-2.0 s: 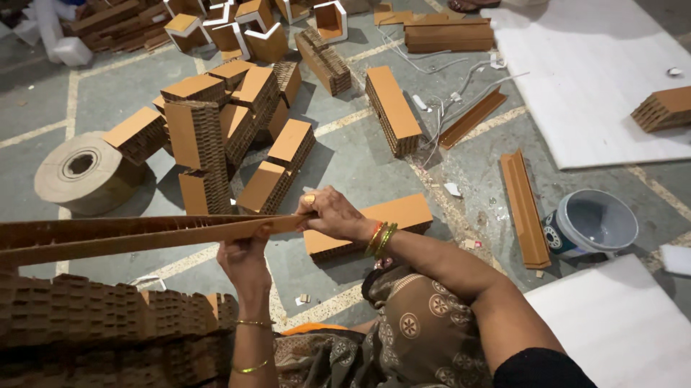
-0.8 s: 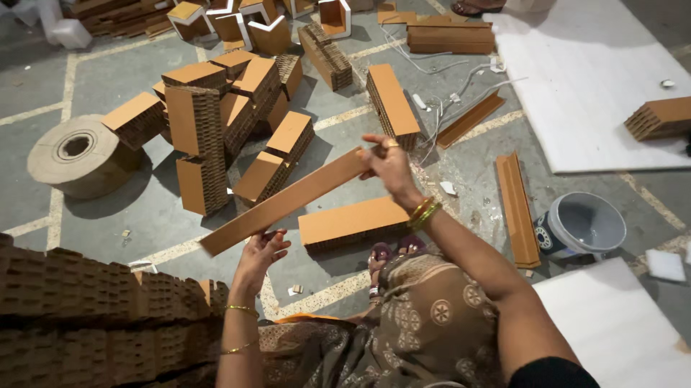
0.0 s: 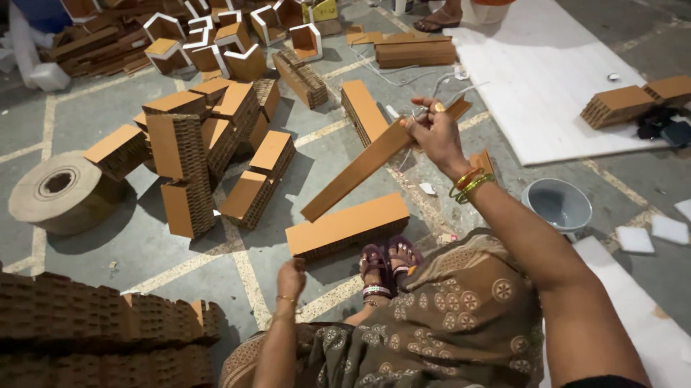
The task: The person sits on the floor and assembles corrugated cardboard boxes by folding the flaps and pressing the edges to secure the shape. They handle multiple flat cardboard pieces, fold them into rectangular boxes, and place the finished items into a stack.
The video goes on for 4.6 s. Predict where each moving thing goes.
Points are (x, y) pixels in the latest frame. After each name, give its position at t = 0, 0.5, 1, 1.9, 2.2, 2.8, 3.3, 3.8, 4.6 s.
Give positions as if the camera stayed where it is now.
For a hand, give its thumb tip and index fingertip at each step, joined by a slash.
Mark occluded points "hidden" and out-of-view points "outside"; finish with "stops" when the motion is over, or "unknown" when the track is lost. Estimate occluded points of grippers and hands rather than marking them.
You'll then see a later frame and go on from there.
long brown cardboard angle strip: (357, 169) (381, 186) (389, 189) (377, 218) (358, 231) (359, 241) (356, 238) (352, 243) (344, 234)
left hand: (302, 266)/(305, 257) (340, 289)/(335, 284) (325, 312)/(319, 313) (288, 243)/(295, 240) (294, 247)/(291, 241) (301, 256)/(296, 250) (315, 250)/(299, 241) (338, 256)/(335, 217) (333, 233)/(330, 214)
right hand: (403, 122)/(413, 101) (425, 135)/(432, 117) (452, 139)/(462, 121) (444, 174)/(451, 164) (418, 200)/(419, 195) (412, 222)/(416, 216) (409, 220)/(416, 216) (408, 222)/(414, 217) (391, 232)/(367, 202)

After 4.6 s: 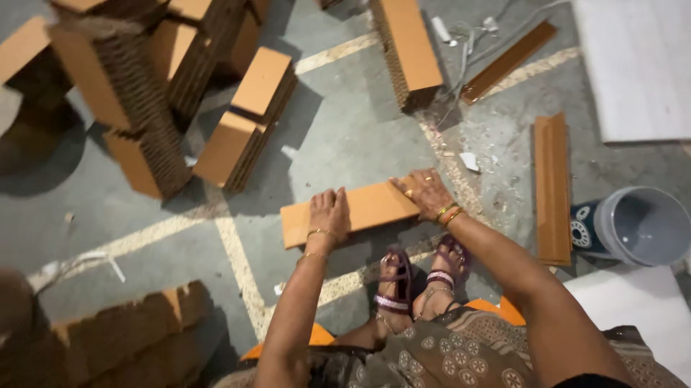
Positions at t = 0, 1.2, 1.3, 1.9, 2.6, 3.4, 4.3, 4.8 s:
long brown cardboard angle strip: (356, 217) (354, 245) (350, 253) (349, 242) (351, 230) (344, 234) (344, 243) (340, 247)
notched honeycomb cardboard block: (354, 211) (351, 237) (348, 245) (348, 234) (348, 223) (342, 226) (341, 237) (338, 240)
left hand: (343, 213)/(341, 188) (345, 265)/(331, 218) (343, 271)/(327, 223) (340, 271)/(321, 227) (316, 256)/(299, 216) (292, 229)/(270, 218) (335, 232)/(326, 213) (288, 237)/(280, 224)
right hand: (416, 220)/(392, 179) (362, 228)/(360, 204) (350, 243)/(346, 221) (355, 231)/(350, 203) (401, 201)/(399, 185) (403, 195)/(415, 176) (336, 223)/(336, 203) (384, 195)/(388, 174)

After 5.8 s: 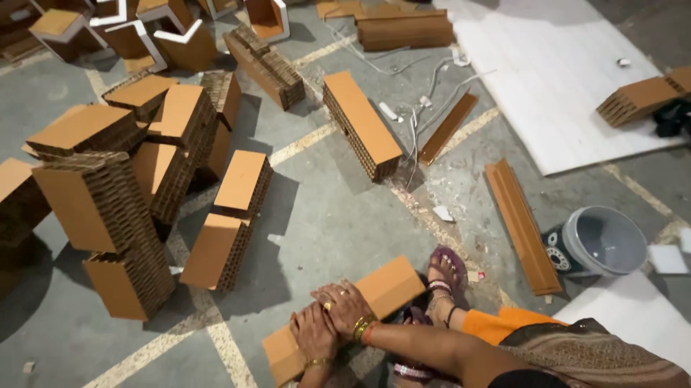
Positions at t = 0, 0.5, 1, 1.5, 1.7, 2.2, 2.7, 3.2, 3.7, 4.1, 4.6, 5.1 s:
long brown cardboard angle strip: (352, 324) (345, 326) (342, 338) (348, 322) (346, 318) (330, 307) (334, 322) (336, 310) (330, 317) (324, 309) (326, 318) (333, 312)
notched honeycomb cardboard block: (347, 319) (343, 320) (338, 330) (343, 313) (340, 309) (340, 327) (345, 339) (346, 327) (341, 331) (335, 326) (338, 330) (344, 324)
left hand: (327, 311)/(318, 301) (302, 322)/(288, 308) (278, 336)/(266, 325) (277, 361)/(251, 351) (301, 371)/(271, 334) (248, 345)/(247, 359) (272, 337)/(271, 337) (284, 325)/(279, 323) (310, 314)/(307, 318) (270, 320)/(268, 327) (263, 323)/(265, 331) (317, 306)/(314, 312)
right hand: (328, 310)/(314, 292) (342, 298)/(336, 280) (374, 274)/(375, 254) (418, 252)/(421, 255) (403, 265)/(415, 261) (390, 245)/(399, 255) (360, 276)/(354, 259) (340, 282)/(342, 275) (313, 311)/(310, 297) (345, 273)/(347, 258) (370, 266)/(368, 257) (317, 306)/(317, 298)

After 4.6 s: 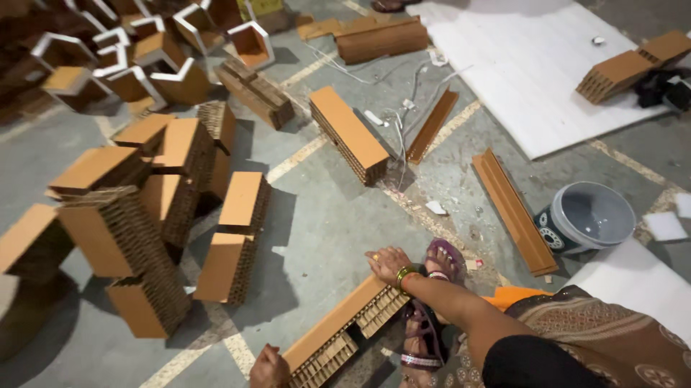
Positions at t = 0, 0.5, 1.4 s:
left hand: (274, 331)/(277, 338) (324, 309)/(323, 315) (282, 336)/(285, 343)
right hand: (371, 265)/(368, 256) (323, 309)/(322, 302) (370, 256)/(368, 249)

